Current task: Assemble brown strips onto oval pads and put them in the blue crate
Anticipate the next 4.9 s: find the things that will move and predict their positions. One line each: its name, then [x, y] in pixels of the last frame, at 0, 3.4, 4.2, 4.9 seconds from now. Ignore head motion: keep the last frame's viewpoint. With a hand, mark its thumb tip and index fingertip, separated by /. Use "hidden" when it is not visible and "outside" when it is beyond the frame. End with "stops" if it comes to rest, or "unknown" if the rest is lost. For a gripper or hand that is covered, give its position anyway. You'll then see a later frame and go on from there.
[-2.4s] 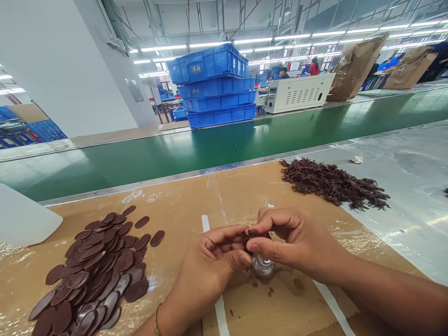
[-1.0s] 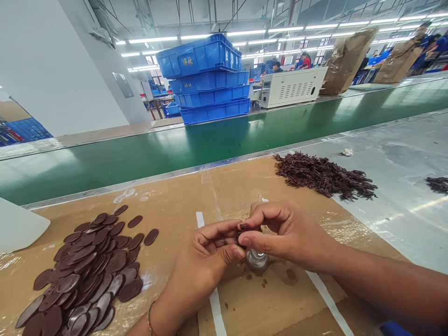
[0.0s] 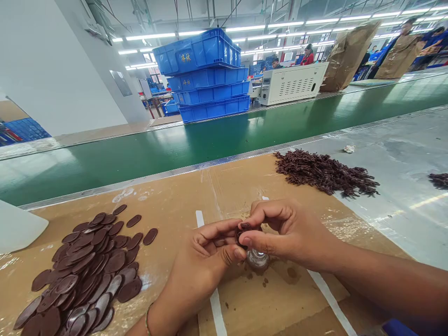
brown oval pad: hidden [188, 205] [198, 210] [192, 207]
brown strip piece: hidden hidden [263, 176] [261, 242]
left hand: [251, 249]/[249, 222] [197, 200]/[189, 196] [205, 208]/[199, 203] [204, 202]/[198, 202]
right hand: [238, 240]/[245, 239] [292, 178]/[294, 175] [260, 178]/[251, 161] [263, 244]/[262, 242]

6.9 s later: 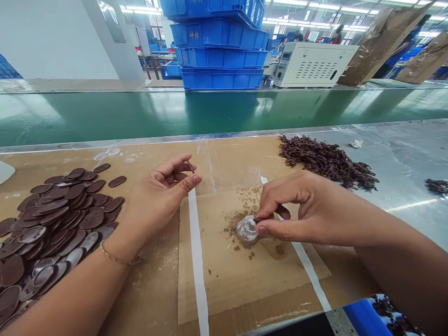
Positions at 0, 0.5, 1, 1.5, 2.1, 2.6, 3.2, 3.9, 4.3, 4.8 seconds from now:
brown oval pad: [190, 168] [234, 205] [230, 204] [231, 202] [230, 203] [231, 204] [232, 205] [231, 205] [232, 204] [233, 200]
brown strip piece: [257, 220] [257, 193] [245, 197] [241, 204] [240, 201] [240, 199] stops
left hand: [203, 174]/[193, 153] [243, 215]/[244, 187] [239, 215]/[242, 188] [240, 214]/[242, 190] [242, 214]/[244, 207] [241, 214]/[243, 196] [244, 213]/[241, 196] [244, 214]/[246, 194] [244, 213]/[244, 192] [240, 211]/[242, 190]
right hand: [259, 231]/[264, 233] [258, 194]/[257, 190] [250, 201]/[247, 196] [246, 211]/[242, 206] [240, 208]/[246, 213] [239, 207]/[244, 210] [237, 205]/[239, 215] [234, 207]/[235, 221] [233, 208]/[239, 220] [245, 202]/[237, 199]

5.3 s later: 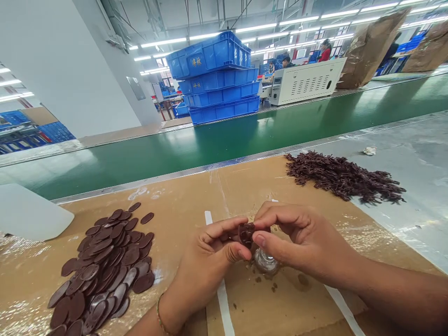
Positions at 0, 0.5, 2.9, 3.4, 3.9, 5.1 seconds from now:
brown oval pad: [246, 235] [244, 232] outside hidden hidden hidden
right hand: [254, 238]/[253, 242] [254, 234]/[252, 240] outside outside [330, 190]/[336, 189] [279, 242]/[275, 246]

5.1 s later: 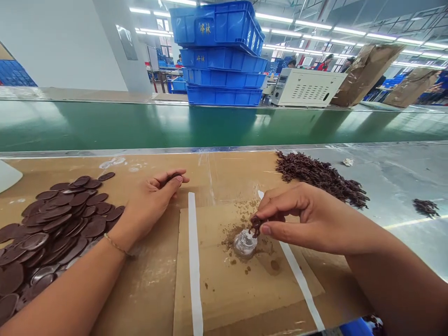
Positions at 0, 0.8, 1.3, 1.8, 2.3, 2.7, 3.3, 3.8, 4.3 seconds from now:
brown oval pad: [174, 176] [175, 173] [177, 172] [178, 173] [182, 173] [226, 206] [231, 214] stops
brown strip piece: [256, 225] [254, 236] [258, 234] [257, 239] [260, 234] [255, 202] [245, 212] [241, 216] [242, 215]
left hand: [186, 175]/[186, 171] [186, 178]/[181, 163] [189, 180]/[181, 163] [189, 180]/[182, 165] [193, 181]/[185, 165] [231, 216]/[231, 193] [239, 224]/[240, 198] [239, 227]/[241, 204] [239, 228]/[240, 206]
right hand: [261, 228]/[256, 232] [258, 243]/[256, 241] [264, 242]/[260, 239] [265, 248]/[259, 244] [265, 244]/[261, 240] [255, 211]/[259, 201] [245, 223]/[245, 213] [243, 228]/[251, 229] [241, 231]/[248, 227]

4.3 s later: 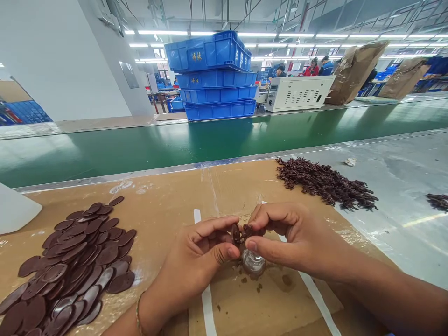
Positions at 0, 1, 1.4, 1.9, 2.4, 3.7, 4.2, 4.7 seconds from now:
brown strip piece: [246, 232] [245, 237] [245, 236] [245, 237] [245, 238] [245, 239] stops
left hand: [245, 246]/[244, 223] [244, 249]/[244, 226] [247, 253]/[243, 229] [246, 255]/[243, 227] [246, 257]/[243, 227] [249, 258]/[242, 230] [246, 259]/[243, 230] [249, 262]/[243, 230]
right hand: [247, 249]/[254, 244] [241, 259]/[257, 248] [243, 260]/[258, 251] [242, 252]/[256, 255] [243, 251]/[255, 257] [241, 255]/[251, 260] [239, 256]/[251, 261] [239, 257]/[245, 259]

